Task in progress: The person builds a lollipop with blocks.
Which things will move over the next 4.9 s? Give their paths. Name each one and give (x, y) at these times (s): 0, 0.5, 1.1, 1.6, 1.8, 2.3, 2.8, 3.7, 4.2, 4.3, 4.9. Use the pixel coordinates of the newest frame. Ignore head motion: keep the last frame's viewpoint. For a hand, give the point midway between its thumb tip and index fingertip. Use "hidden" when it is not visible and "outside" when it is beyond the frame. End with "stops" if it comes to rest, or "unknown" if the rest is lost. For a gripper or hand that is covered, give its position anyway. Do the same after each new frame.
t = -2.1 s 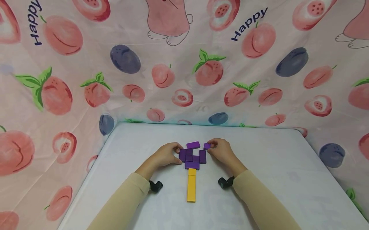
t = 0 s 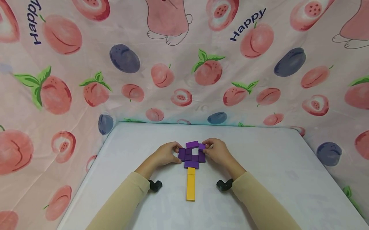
small purple cube block: (202, 146) (199, 147) (196, 149) (195, 149) stops
right hand: (203, 147) (200, 148) (198, 149) (197, 151) (197, 151) (196, 151) (196, 151) (197, 149) (197, 146) (197, 146) (198, 142)

